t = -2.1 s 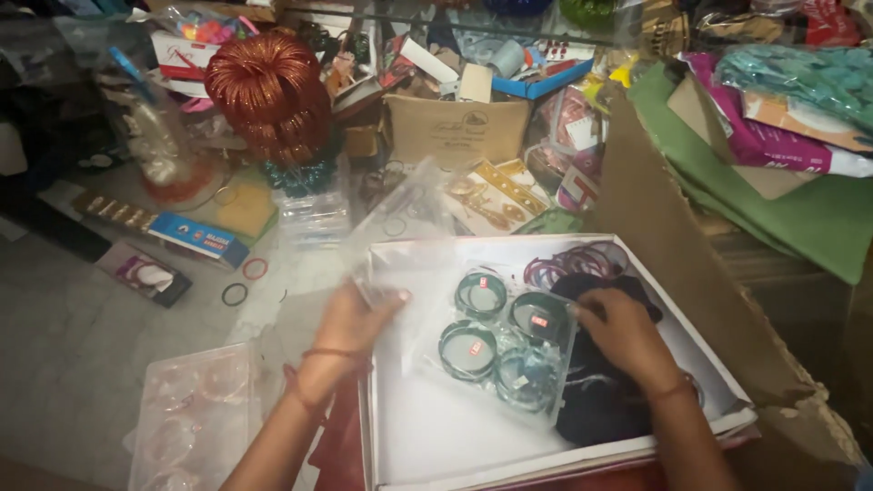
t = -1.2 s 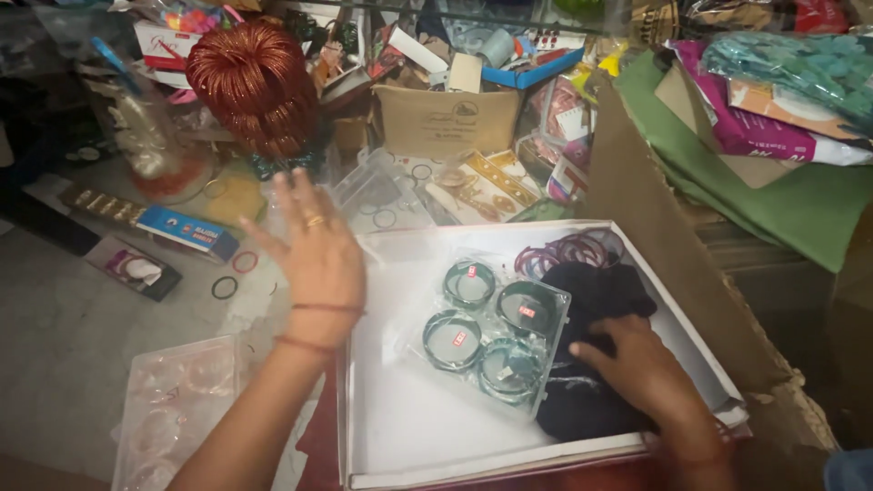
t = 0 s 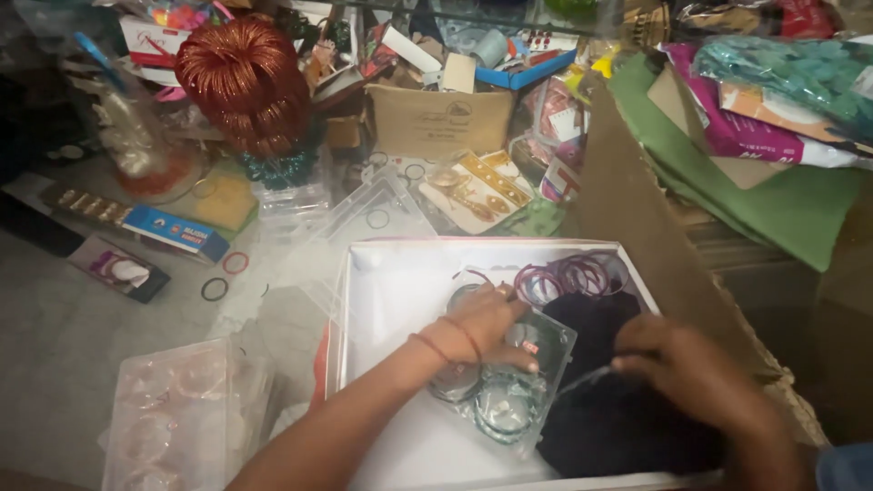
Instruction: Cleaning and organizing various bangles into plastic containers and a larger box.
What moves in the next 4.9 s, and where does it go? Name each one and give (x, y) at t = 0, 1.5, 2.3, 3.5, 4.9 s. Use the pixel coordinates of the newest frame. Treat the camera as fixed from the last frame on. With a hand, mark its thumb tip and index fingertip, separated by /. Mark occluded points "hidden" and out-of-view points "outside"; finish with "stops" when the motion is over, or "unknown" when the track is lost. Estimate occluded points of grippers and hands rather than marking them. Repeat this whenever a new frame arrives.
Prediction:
dark navy cloth: (614, 396) (587, 341) (583, 346) (579, 355) (621, 349)
wrapped dark green bangle set: (529, 341) (500, 282) (517, 300) (546, 312) (532, 330)
left hand: (528, 374)/(531, 312) (484, 260)/(516, 251) (528, 341)/(529, 266) (512, 324)/(549, 295) (488, 334)/(478, 285)
right hand: (614, 374)/(616, 356) (537, 283)/(545, 262) (538, 305)/(547, 278) (578, 280)/(554, 270) (730, 288)/(724, 280)

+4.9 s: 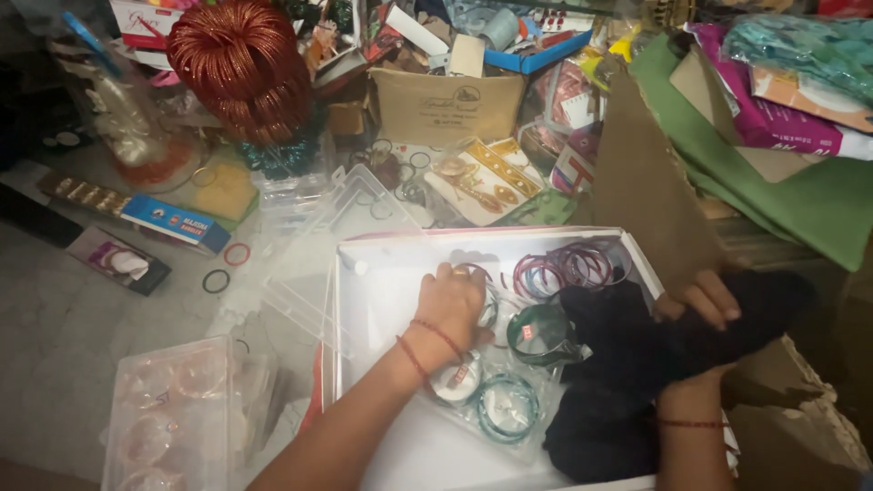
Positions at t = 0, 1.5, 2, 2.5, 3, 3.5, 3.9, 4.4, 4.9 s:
dark navy cloth: (628, 355) (586, 359) (613, 355) (609, 356) (607, 350) (578, 345) (583, 351) (592, 358) (588, 356)
wrapped dark green bangle set: (477, 303) (542, 321) (480, 305) (462, 320) stops
wrapped dark green bangle set: (453, 376) (453, 376) (453, 376) (453, 383) (444, 390) (522, 338) (487, 349) (500, 336) (507, 335)
left hand: (488, 337)/(477, 285) (530, 352)/(548, 267) (479, 343)/(486, 307) (439, 427)/(467, 370) (443, 389)/(456, 356) (508, 291)/(518, 307) (487, 301)/(507, 293) (511, 304)/(523, 298) (508, 291)/(519, 254)
right hand: (747, 292)/(740, 284) (571, 293)/(571, 268) (697, 272)/(676, 272) (693, 275)/(667, 271) (694, 273)/(662, 261) (562, 303)/(557, 265) (489, 347)/(482, 310) (522, 311)/(523, 269) (524, 306)/(528, 276)

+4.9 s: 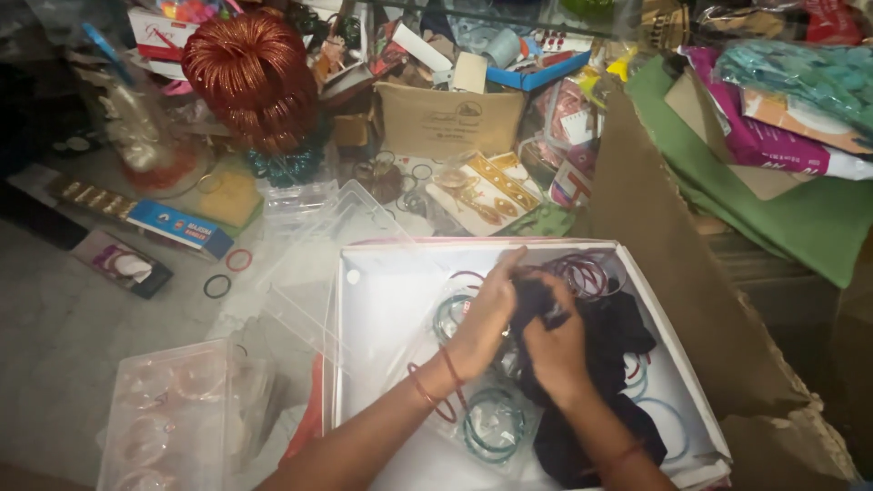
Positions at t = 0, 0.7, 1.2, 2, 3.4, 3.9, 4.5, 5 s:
dark navy cloth: (589, 357) (574, 343) (592, 357) (593, 352) (591, 342) (574, 351) (599, 361) (588, 356)
wrapped dark green bangle set: (510, 334) (468, 296) (461, 381) hidden (489, 409) stops
teal bangle set: (494, 424) (494, 424) (494, 424) (525, 396) (484, 298) (492, 297) (502, 284) (480, 291)
clear plastic wrapper: hidden hidden hidden (524, 392) (483, 291) (492, 293) (503, 287) (480, 291)
left hand: (512, 291)/(522, 256) (456, 244)/(480, 264) (481, 401)/(469, 379) (492, 432)/(521, 353) (473, 264)/(500, 285) (471, 263)/(513, 282) (442, 246)/(484, 273) (445, 239)/(498, 255)
right hand: (527, 307)/(530, 278) (520, 363)/(472, 340) (623, 291)/(639, 263) (646, 288)/(639, 269) (483, 338)/(472, 320) (578, 282)/(586, 267) (519, 318)/(515, 300) (533, 299)/(535, 273)

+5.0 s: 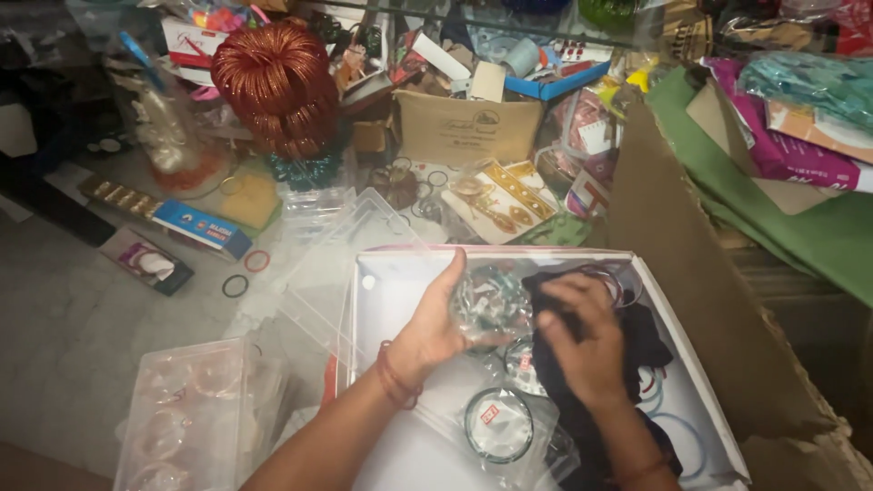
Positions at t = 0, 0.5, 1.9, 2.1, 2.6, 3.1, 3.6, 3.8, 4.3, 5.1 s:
dark navy cloth: (600, 375) (601, 379) (601, 379) (601, 379) (601, 379) (593, 362) (603, 342) (601, 337) (595, 348) (571, 344)
teal bangle set: (491, 303) (501, 311) (558, 275) (542, 280) (518, 289) (486, 285) (512, 297) (534, 315) (539, 322) (489, 310)
clear plastic wrapper: (491, 303) (504, 314) (478, 336) (483, 353) (483, 348) (462, 346) (472, 351) (481, 371) (488, 378) (455, 357)
left hand: (457, 250)/(510, 267) (470, 257)/(522, 287) (476, 297)/(493, 265) (521, 312)/(511, 253) (498, 299)/(520, 259) (455, 267)/(511, 265) (487, 291)/(531, 269) (527, 341)/(547, 286) (540, 364)/(555, 292) (494, 282)/(513, 296)
right hand: (544, 313)/(547, 287) (547, 306)/(546, 298) (583, 298)/(589, 282) (559, 310)/(566, 285) (524, 332)/(522, 315) (541, 314)/(575, 274) (618, 283)/(620, 276) (634, 298)/(628, 273) (616, 285)/(594, 274) (536, 348)/(514, 326)

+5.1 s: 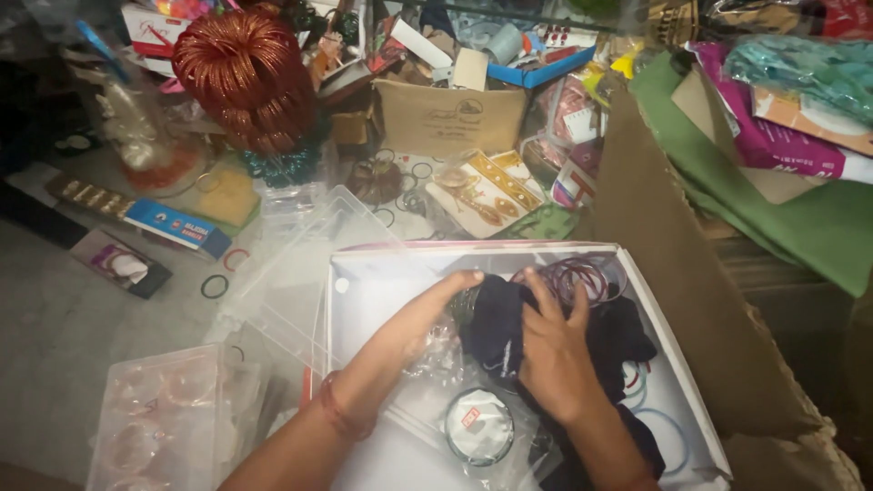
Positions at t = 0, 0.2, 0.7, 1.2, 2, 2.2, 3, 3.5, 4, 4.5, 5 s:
dark navy cloth: (546, 348) (558, 355) (577, 349) (578, 359) stops
teal bangle set: (471, 306) (481, 295) (460, 278) (490, 290) (513, 275) (538, 272) (509, 339) (519, 297) (515, 285) (509, 286) (500, 318)
clear plastic wrapper: (436, 355) (448, 355) (435, 346) (443, 342) (453, 345) (453, 304) (434, 282) (478, 286) (497, 286) (501, 299) (495, 318)
left hand: (475, 277)/(495, 290) (478, 287)/(493, 294) (429, 251)/(493, 282) (464, 260)/(518, 289) (451, 255)/(507, 309) (411, 236)/(471, 256) (382, 235)/(417, 256) (460, 261)/(479, 271) (465, 258)/(491, 258) (467, 257)/(510, 275) (474, 264)/(520, 288)
right hand: (519, 343)/(496, 322) (532, 343)/(507, 310) (556, 304)/(577, 276) (486, 330)/(522, 257) (512, 311)/(524, 266) (566, 279)/(537, 266) (529, 386)/(506, 306) (530, 332)/(526, 276) (514, 310)/(526, 283) (538, 291)/(536, 267) (514, 315)/(506, 313)

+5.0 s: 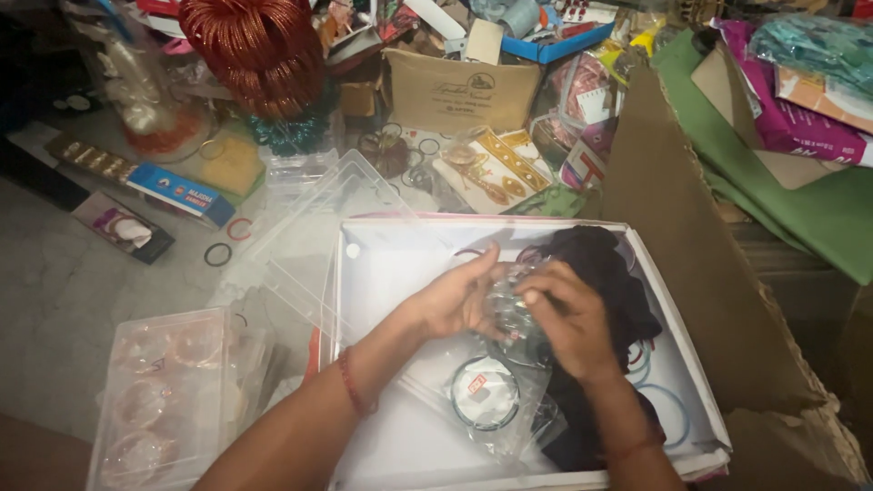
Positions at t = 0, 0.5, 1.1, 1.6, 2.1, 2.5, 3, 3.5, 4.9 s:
teal bangle set: (516, 297) (511, 283) (523, 272) (503, 270) (510, 270) (516, 268) (541, 266) (524, 289) (454, 339)
clear plastic wrapper: (510, 297) (507, 283) (523, 266) (511, 271) (510, 270) (516, 268) (539, 262) (524, 285) (454, 339)
left hand: (491, 241)/(536, 268) (488, 239)/(529, 259) (503, 258)/(513, 237) (505, 287)/(505, 254) (509, 277)/(515, 255) (499, 267)/(499, 264) (494, 249)/(504, 231) (516, 286)/(515, 243) (462, 231)/(489, 204)
right hand: (531, 295)/(523, 292) (547, 280)/(545, 252) (543, 279)/(554, 277) (517, 295)/(532, 277) (528, 292)/(532, 268) (526, 295)/(532, 264) (557, 277)/(567, 261) (538, 290)/(550, 277) (469, 358)/(456, 316)

